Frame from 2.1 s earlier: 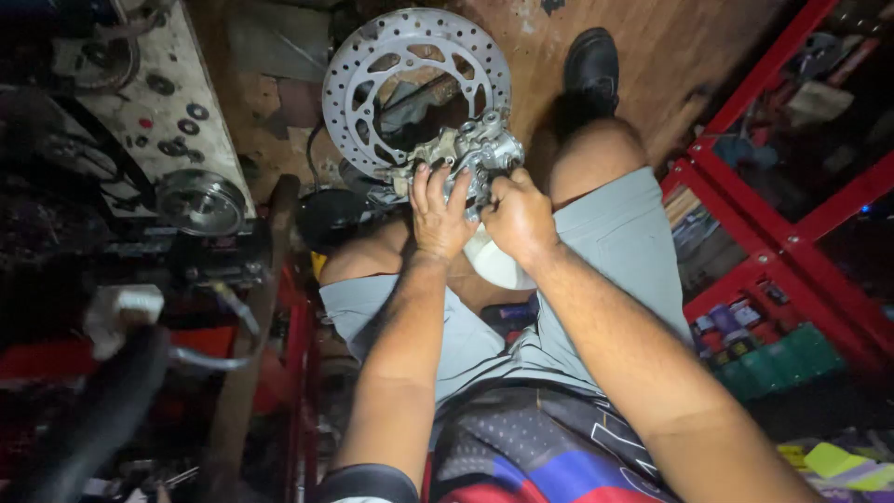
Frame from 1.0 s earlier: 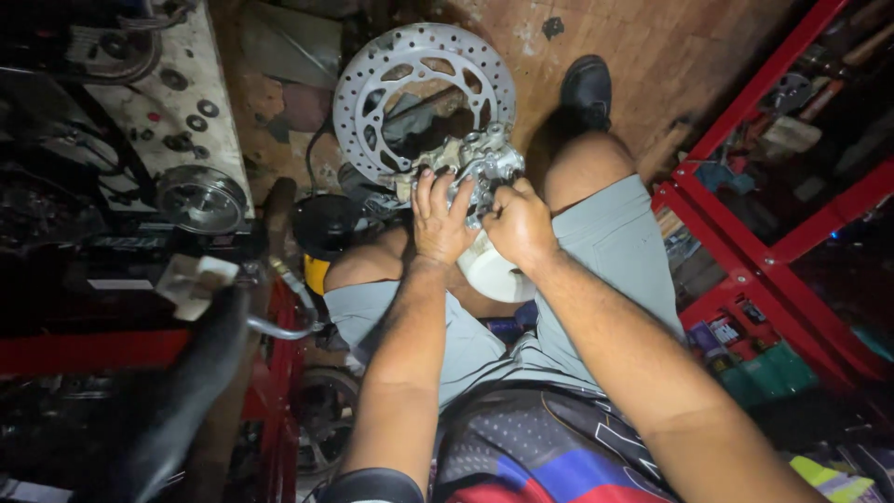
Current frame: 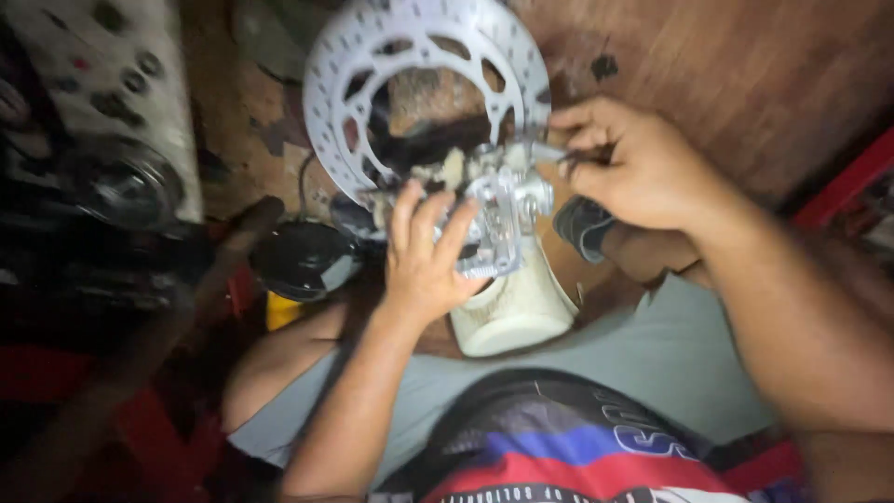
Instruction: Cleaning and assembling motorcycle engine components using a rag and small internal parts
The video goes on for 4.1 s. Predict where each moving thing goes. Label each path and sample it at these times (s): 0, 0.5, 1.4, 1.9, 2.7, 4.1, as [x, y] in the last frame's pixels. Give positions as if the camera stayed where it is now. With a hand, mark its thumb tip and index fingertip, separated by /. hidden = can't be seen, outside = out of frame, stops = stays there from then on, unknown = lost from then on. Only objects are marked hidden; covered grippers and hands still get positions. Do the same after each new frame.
aluminium cylinder head: [468, 210] [478, 252] [462, 231] [470, 241] [351, 265] [411, 284]
gray rag: hidden [456, 328] [456, 328] [456, 328] [409, 365] [424, 343]
steel deep socket: [548, 151] [579, 240] [538, 208] [532, 190] [561, 200] [535, 327]
left hand: [501, 253]/[475, 202] [498, 279]/[456, 229] [448, 266]/[409, 215] [483, 302]/[459, 245] [392, 272]/[335, 243] [374, 310]/[335, 291]
right hand: [563, 174]/[550, 128] [564, 261]/[562, 214] [526, 227]/[545, 214] [517, 206]/[540, 196] [540, 233]/[532, 211] [517, 322]/[511, 319]

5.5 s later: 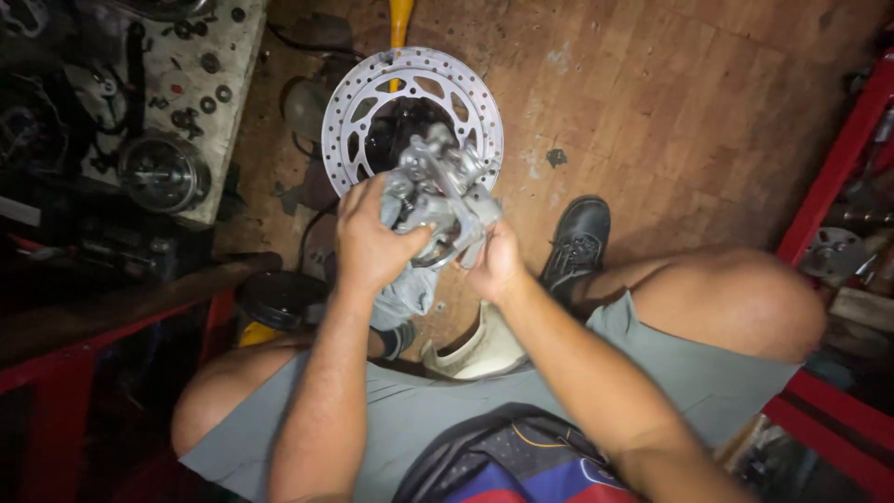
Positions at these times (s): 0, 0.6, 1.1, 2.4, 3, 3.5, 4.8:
aluminium cylinder head: [440, 196] [472, 202] [471, 180] [449, 194] [454, 186] [435, 234] [439, 212]
gray rag: [405, 272] [431, 289] [452, 297] [395, 288] [372, 267] [250, 345] outside
steel deep socket: hidden hidden [499, 188] [482, 158] [480, 165] [421, 238] [427, 210]
left hand: [427, 231]/[387, 177] [460, 236]/[424, 179] [484, 230]/[421, 167] [350, 279]/[356, 258] [334, 250]/[335, 238] [197, 294]/[170, 278] unknown
right hand: [473, 213]/[458, 219] [520, 219]/[506, 216] [482, 206]/[490, 196] [467, 169]/[470, 151] [463, 182]/[468, 145] [412, 256]/[397, 212] [416, 235]/[405, 191]

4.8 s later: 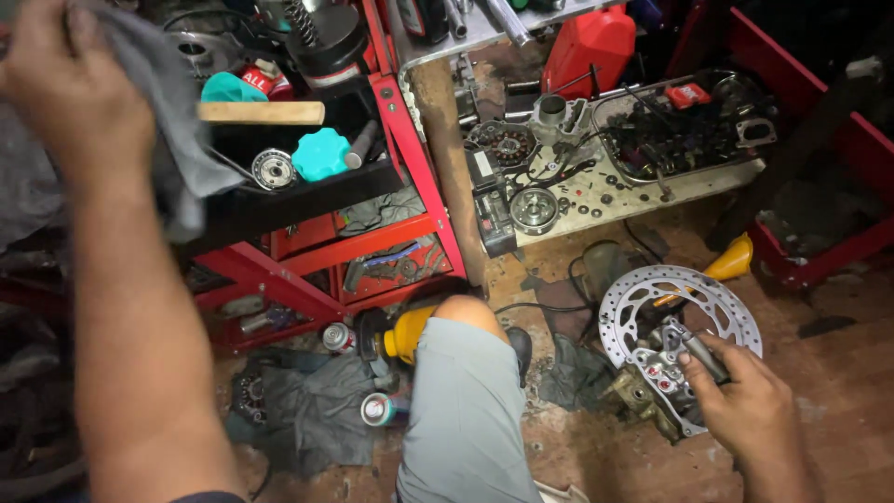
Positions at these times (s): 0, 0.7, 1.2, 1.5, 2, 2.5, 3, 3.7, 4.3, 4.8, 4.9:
aluminium cylinder head: [668, 380] [666, 375] [664, 364] [700, 332] stops
gray rag: [170, 119] [281, 70] [442, 228] [652, 348] [741, 367] [713, 357] [723, 360] [720, 339] [713, 332] stops
steel deep socket: [705, 359] [711, 360] [691, 371] [665, 388] [770, 431] [752, 397] [766, 429] [729, 383] [736, 382] stops
coiled valve spring: hidden hidden hidden [673, 330] [697, 363] [694, 356] [692, 349] [693, 358] [693, 365] [701, 368] [705, 367]
left hand: [87, 13]/[100, 16] [279, 12]/[250, 0] [365, 159]/[336, 168] [652, 305]/[663, 292] [685, 345]/[695, 340] [678, 336]/[685, 339] [676, 334]/[678, 321] [689, 366]/[690, 345] [665, 342]/[676, 330] [678, 352]/[687, 334] [688, 350]/[695, 328]
right hand: [686, 362]/[699, 339] [693, 364]/[706, 341] [664, 365]/[675, 367] [631, 391]/[658, 362] [725, 390]/[743, 403] [714, 367]/[734, 382] [726, 387]/[741, 400] [707, 370]/[720, 372] [708, 371]/[724, 360] stops

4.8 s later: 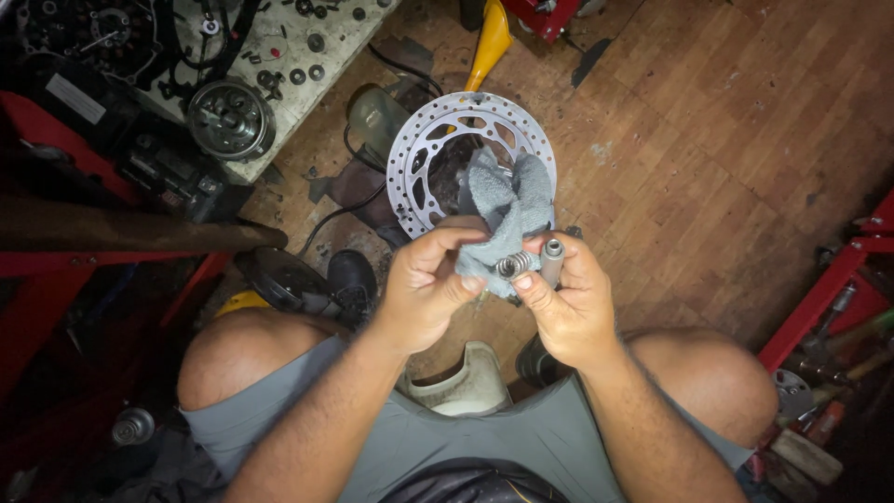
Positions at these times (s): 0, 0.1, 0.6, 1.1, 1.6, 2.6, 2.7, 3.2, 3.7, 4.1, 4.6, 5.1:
gray rag: [503, 217] [502, 216] [496, 251] [496, 232] [495, 229] [499, 234] [501, 235] [524, 211] [521, 235] [513, 239] [512, 230] [505, 263]
steel deep socket: [552, 261] [553, 259] [559, 248] [563, 256] [564, 255] [574, 252] [573, 253] [536, 289] [594, 258] [573, 261] [572, 262] [555, 282]
coiled valve spring: [513, 264] [515, 261] [521, 262] [524, 269] [531, 261] [528, 263] [526, 264] [507, 278] [505, 260] [515, 278] [501, 259] [518, 279]
left hand: [481, 275]/[482, 237] [488, 278]/[484, 237] [484, 264]/[488, 254] [465, 257]/[448, 218] [501, 292]/[510, 276] [467, 260]/[451, 229] [462, 266]/[453, 231] [500, 285]/[500, 263] [485, 267]/[481, 248] [499, 281]/[500, 262] [485, 267]/[474, 248] [476, 253]/[468, 247]
right hand: [519, 270]/[530, 244] [519, 268]/[530, 243] [526, 272]/[527, 251] [523, 276]/[528, 250] [519, 275]/[528, 248] [530, 274]/[537, 249] [531, 272]/[538, 247] [511, 282]/[517, 266] [563, 267]/[559, 251] [531, 269]/[532, 262] [529, 269]/[545, 225] [509, 289]/[523, 258]

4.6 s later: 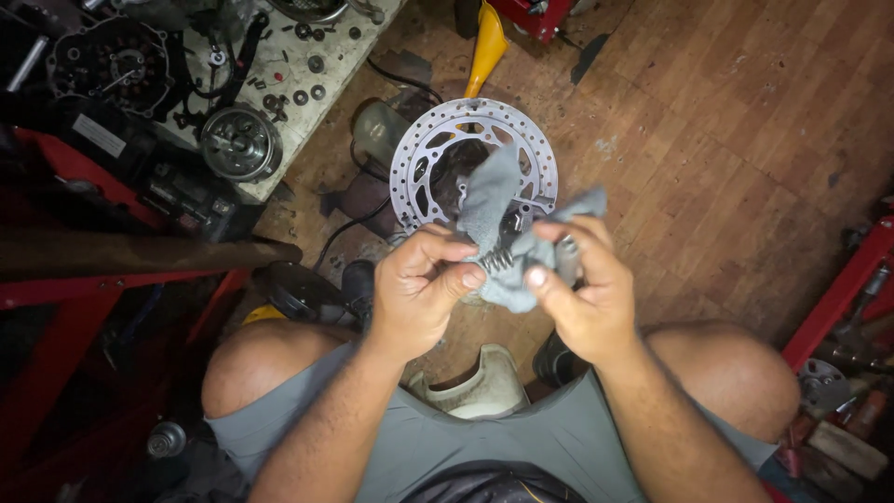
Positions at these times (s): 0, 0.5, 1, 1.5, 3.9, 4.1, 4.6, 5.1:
gray rag: [506, 231] [502, 264] [520, 278] [475, 228] hidden hidden [734, 388] [732, 345]
steel deep socket: [567, 258] [553, 279] [566, 257] [540, 194] hidden hidden [885, 237] [860, 190]
coiled valve spring: [496, 260] [516, 278] [534, 257] [508, 187] hidden hidden hidden hidden
left hand: [481, 269]/[469, 251] [473, 255]/[465, 250] [495, 280]/[501, 259] [250, 471]/[239, 417] unknown
right hand: [525, 268]/[538, 224] [508, 289]/[520, 258] [529, 272]/[533, 241] [503, 196]/[513, 180] unknown

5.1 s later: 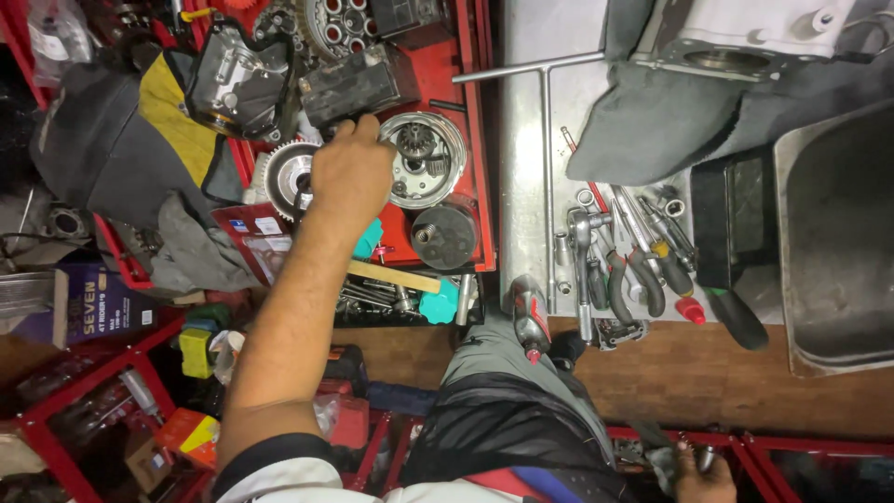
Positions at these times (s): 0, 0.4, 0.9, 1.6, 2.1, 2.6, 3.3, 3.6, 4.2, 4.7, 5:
gray rag: [654, 450] [647, 455] [654, 459] [636, 460] [636, 458] [632, 465] [627, 459] [624, 454] [649, 422] [622, 373] [606, 364]
steel deep socket: [705, 458] [696, 463] [702, 464] [686, 460] [683, 458] [676, 468] [676, 470] [668, 461] [690, 438] [650, 373] [630, 370]
coiled valve spring: hidden hidden hidden [659, 438] [656, 440] [652, 447] [654, 447] [661, 439] [675, 424] [637, 365] [618, 361]
small metal valve part: hidden hidden [355, 163] hidden hidden hidden hidden hidden hidden hidden [617, 327]
left hand: [377, 170]/[380, 168] [380, 160]/[382, 159] [354, 167]/[365, 148] [400, 217]/[407, 193] [400, 227]/[386, 195] [389, 215]/[401, 201] [387, 177]/[392, 176] [410, 316]/[422, 300] [617, 382]/[619, 381] [628, 332]/[637, 329] [622, 323]/[629, 324]
right hand: [681, 443]/[690, 466] [673, 446]/[684, 474] [677, 451]/[685, 461] [662, 450]/[670, 473] [657, 448]/[670, 473] [653, 456]/[664, 473] [655, 456]/[660, 479] [649, 447]/[656, 464] [668, 425]/[681, 417] [636, 369]/[637, 358] [612, 363]/[620, 353]

